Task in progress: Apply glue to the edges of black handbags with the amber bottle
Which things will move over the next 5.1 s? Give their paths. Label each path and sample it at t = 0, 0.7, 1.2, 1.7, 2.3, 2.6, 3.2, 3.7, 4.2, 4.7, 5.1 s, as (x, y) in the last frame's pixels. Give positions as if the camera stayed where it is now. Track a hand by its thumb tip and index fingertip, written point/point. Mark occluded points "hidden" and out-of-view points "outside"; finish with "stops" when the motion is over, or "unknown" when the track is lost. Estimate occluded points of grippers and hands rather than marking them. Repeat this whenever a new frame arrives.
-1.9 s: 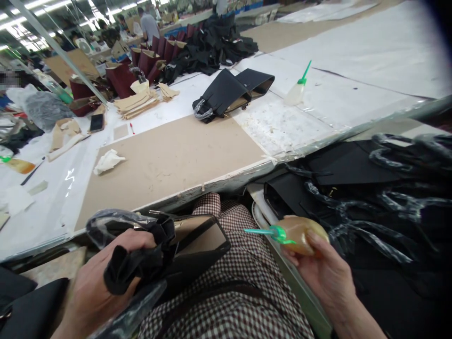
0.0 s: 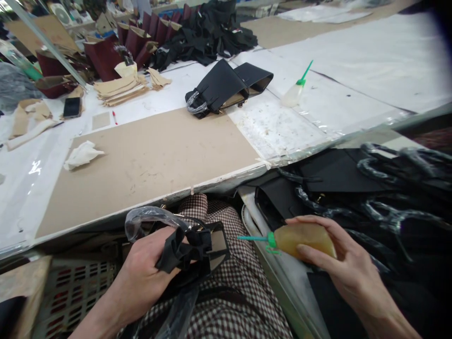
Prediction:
amber glue bottle with green nozzle: (302, 241) (271, 233) (267, 231) (261, 231) (263, 237) (267, 243) (265, 253) (266, 251) (277, 270) (281, 272) (273, 261)
black handbag with gold clasp: (192, 259) (195, 260) (198, 261) (199, 261) (200, 267) (195, 283) (196, 288) (200, 288) (201, 291) stops
left hand: (185, 251)/(184, 260) (190, 249)/(191, 262) (192, 252)/(195, 262) (191, 252)/(197, 262) (194, 260)/(203, 270) (189, 298)/(205, 301) (191, 304)/(209, 302) (192, 300)/(210, 305) (194, 293)/(208, 301) (194, 291)/(204, 303) (199, 290)/(207, 303)
right hand: (298, 242)/(301, 222) (271, 237)/(271, 216) (261, 233)/(268, 215) (254, 233)/(259, 217) (255, 239)/(259, 222) (259, 242)/(263, 227) (258, 245)/(258, 240) (259, 243)/(261, 239) (274, 260)/(266, 257) (276, 262)/(271, 255) (268, 255)/(270, 246)

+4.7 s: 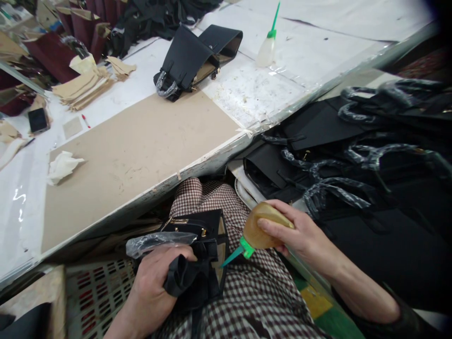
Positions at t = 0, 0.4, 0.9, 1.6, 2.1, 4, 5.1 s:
amber glue bottle with green nozzle: (264, 227) (260, 220) (282, 219) (238, 230) (249, 224) outside (237, 243)
black handbag with gold clasp: (191, 261) (192, 260) (185, 257) (158, 241) (159, 245) outside (181, 241)
left hand: (185, 261)/(194, 268) (189, 259)/(196, 267) (179, 257)/(178, 257) (147, 236)/(143, 228) (150, 240)/(145, 232) outside/(124, 285) (178, 255)/(192, 247)
right hand: (257, 219)/(257, 215) (253, 217)/(257, 209) (280, 208)/(273, 202) (238, 238)/(238, 200) (253, 224)/(248, 198) (282, 322)/(250, 334) (244, 231)/(230, 231)

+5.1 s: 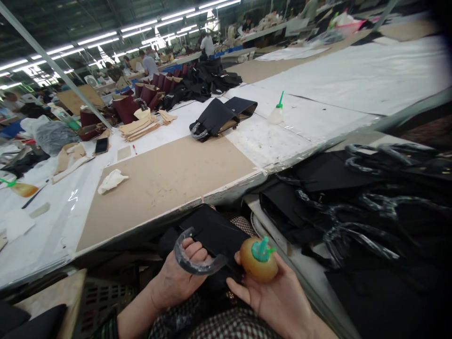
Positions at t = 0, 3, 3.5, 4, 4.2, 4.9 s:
amber glue bottle with green nozzle: (258, 259) hidden hidden (269, 233) (262, 232) (246, 245)
black handbag with gold clasp: (208, 252) hidden (138, 283) (179, 278) (181, 276) (177, 277)

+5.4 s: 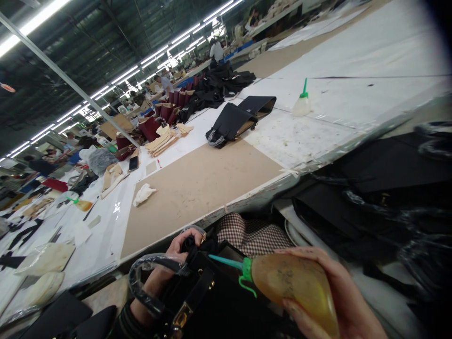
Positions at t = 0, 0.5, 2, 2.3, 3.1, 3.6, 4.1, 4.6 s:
amber glue bottle with green nozzle: (291, 265) (308, 270) (291, 228) (291, 233) (293, 233) (299, 239) (307, 253) (304, 256)
black handbag with gold clasp: (208, 303) (209, 302) (226, 278) (227, 279) (228, 284) (228, 286) (228, 288) (227, 290)
left hand: (202, 256)/(194, 247) (198, 257)/(189, 246) (225, 236)/(227, 229) (225, 236)/(229, 230) (222, 240)/(230, 232) (225, 242)/(232, 235) stops

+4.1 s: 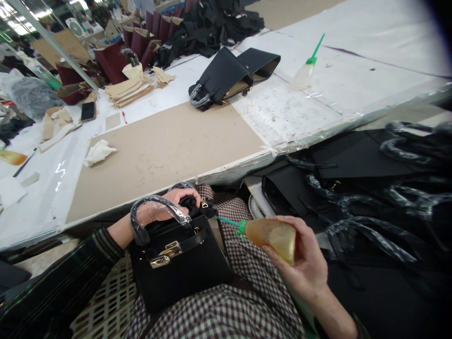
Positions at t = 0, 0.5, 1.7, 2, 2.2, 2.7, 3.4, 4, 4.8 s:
amber glue bottle with green nozzle: (270, 236) (268, 239) (259, 254) (259, 246) (268, 231) (294, 222) (235, 133) (230, 137) (230, 137)
black handbag with gold clasp: (181, 260) (179, 262) (176, 270) (177, 275) (175, 280) (175, 255) (172, 245) (179, 245) (162, 239)
left hand: (186, 215)/(195, 208) (186, 214)/(193, 209) (179, 222)/(189, 215) (171, 237)/(187, 231) (156, 257)/(175, 256) (153, 253)/(171, 244) (153, 252)/(169, 240) (155, 254)/(168, 246) (138, 233)/(144, 224)
right hand: (264, 244)/(279, 221) (260, 245)/(270, 221) (251, 263)/(253, 236) (250, 251)/(254, 229) (259, 233)/(265, 215) (303, 220)/(284, 211) (225, 137)/(235, 123) unknown

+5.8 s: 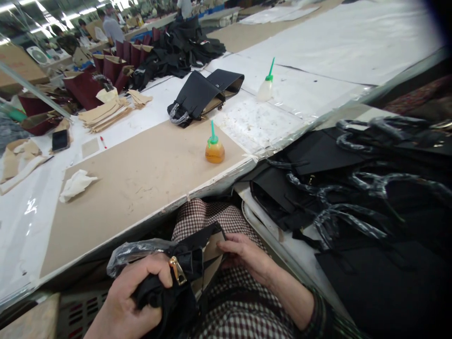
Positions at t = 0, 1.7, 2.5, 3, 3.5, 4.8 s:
amber glue bottle with green nozzle: (215, 151) hidden (248, 212) (246, 212) (246, 214) (250, 225)
black handbag with gold clasp: (185, 278) (169, 274) (186, 282) (188, 282) (196, 277) (196, 282)
left hand: (154, 299)/(165, 289) (162, 272)/(176, 255) (172, 274)/(190, 261) (173, 276)/(189, 262) (178, 289)/(194, 281) (181, 304)/(198, 300)

